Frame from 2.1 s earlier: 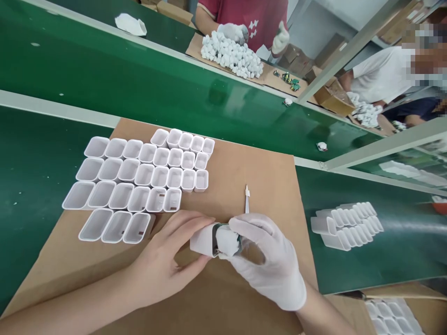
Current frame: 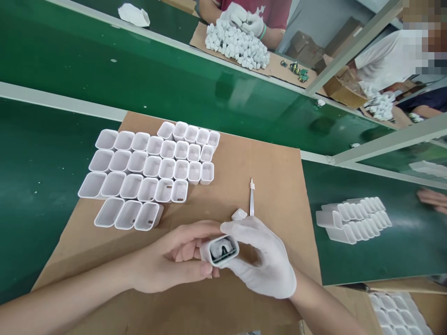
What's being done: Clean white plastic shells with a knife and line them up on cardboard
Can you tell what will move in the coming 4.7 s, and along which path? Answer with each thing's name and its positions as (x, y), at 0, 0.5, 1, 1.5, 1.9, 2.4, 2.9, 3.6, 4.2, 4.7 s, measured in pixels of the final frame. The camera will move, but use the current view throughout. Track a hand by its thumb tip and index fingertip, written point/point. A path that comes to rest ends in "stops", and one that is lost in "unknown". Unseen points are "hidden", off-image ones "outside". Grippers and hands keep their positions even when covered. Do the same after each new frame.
white plastic shell: (219, 251) (212, 240) (210, 236) (207, 240) (207, 236) (209, 234) (206, 236) (208, 232) stops
small circuit board with white padding: (223, 250) (212, 239) (211, 235) (209, 240) (207, 236) (211, 233) (207, 236) (209, 231) (205, 232) (204, 232)
left hand: (216, 264)/(236, 233) (217, 247)/(231, 234) (214, 241)/(227, 235) (219, 247)/(228, 240) (218, 242)/(225, 242) (222, 239)/(229, 236) (218, 240)/(225, 234) (216, 236)/(226, 219) (218, 235)/(228, 221) (216, 236)/(227, 223)
right hand: (224, 257)/(230, 230) (253, 208)/(258, 189) (237, 232)/(226, 227) (222, 244)/(213, 245) (230, 242)/(210, 241) (233, 235)/(219, 233) (229, 246)/(209, 239) (240, 243)/(230, 231) (222, 245)/(210, 229) (218, 246)/(205, 231)

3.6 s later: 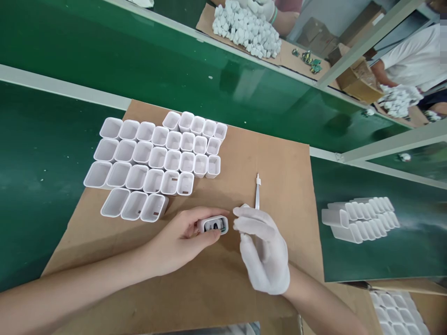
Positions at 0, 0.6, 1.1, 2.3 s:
left hand: (223, 230)/(232, 213) (224, 229)/(234, 215) (222, 230)/(233, 217) (225, 231)/(230, 204)
right hand: (246, 238)/(238, 226) (228, 239)/(216, 223) (224, 240)/(211, 224) (222, 233)/(246, 202)

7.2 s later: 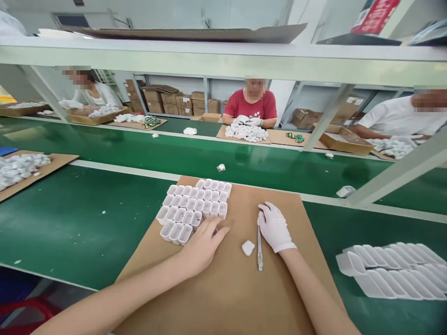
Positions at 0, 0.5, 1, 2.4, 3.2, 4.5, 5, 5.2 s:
long row of white plastic shells: (391, 257) (391, 257) (391, 257) (380, 247) (243, 252) (208, 250) (191, 259) (191, 259)
left hand: (205, 240)/(228, 228) (194, 236)/(228, 223) (288, 267)/(295, 261) (358, 256)/(344, 240) (219, 277)/(219, 257) (230, 256)/(226, 249) (180, 172)/(178, 166) unknown
right hand: (262, 213)/(259, 207) (262, 213)/(258, 207) (297, 196)/(297, 185) unknown

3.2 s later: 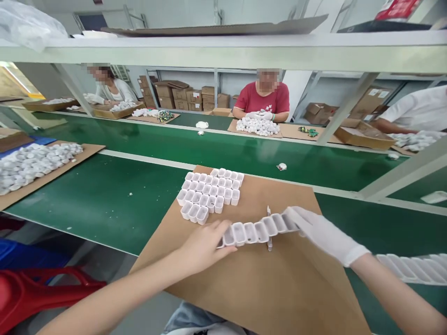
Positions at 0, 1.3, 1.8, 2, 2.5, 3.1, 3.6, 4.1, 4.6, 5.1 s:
long row of white plastic shells: (256, 230) (222, 229) (208, 236) (208, 236) (208, 236) (209, 234) (239, 210) (236, 207) (230, 205) (230, 205)
left hand: (235, 247)/(234, 231) (244, 233)/(240, 227) (197, 159)/(195, 154) unknown

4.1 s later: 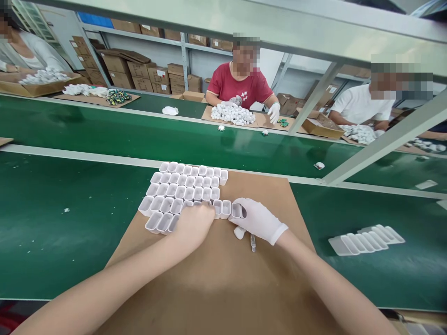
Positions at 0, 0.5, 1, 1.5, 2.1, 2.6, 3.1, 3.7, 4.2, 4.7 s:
row of white plastic shells: (366, 241) (366, 241) (366, 241) (366, 241) (366, 241) (366, 241) (366, 241) (406, 246) (423, 256) (291, 258)
left hand: (203, 215)/(204, 218) (206, 227)/(207, 231) (201, 241)/(200, 251) (216, 245)/(231, 231) (175, 238)/(160, 217) unknown
right hand: (235, 216)/(240, 219) (229, 194)/(232, 191) (229, 200)/(225, 188) (242, 235)/(239, 230) (233, 255)/(222, 252) (255, 256)/(247, 239) (401, 215)/(397, 214) (375, 226)/(374, 223) unknown

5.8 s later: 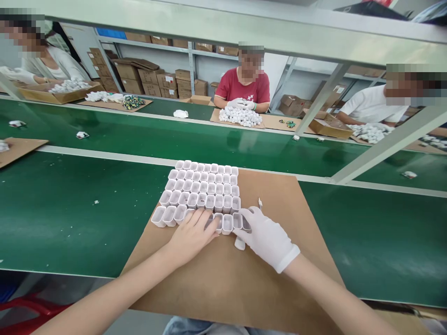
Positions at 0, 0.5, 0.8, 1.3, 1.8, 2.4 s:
row of white plastic shells: (222, 222) (220, 222) (220, 222) (221, 221) (221, 221) (231, 220)
left hand: (214, 228)/(217, 220) (193, 224)/(162, 201) (195, 228)/(160, 200) (223, 230)/(216, 201) (197, 225)/(174, 193) (223, 229)/(219, 200)
right hand: (235, 228)/(241, 219) (238, 231)/(243, 215) (234, 231)/(242, 216) (234, 227)/(242, 215) (238, 230)/(244, 219) (243, 240)/(250, 210)

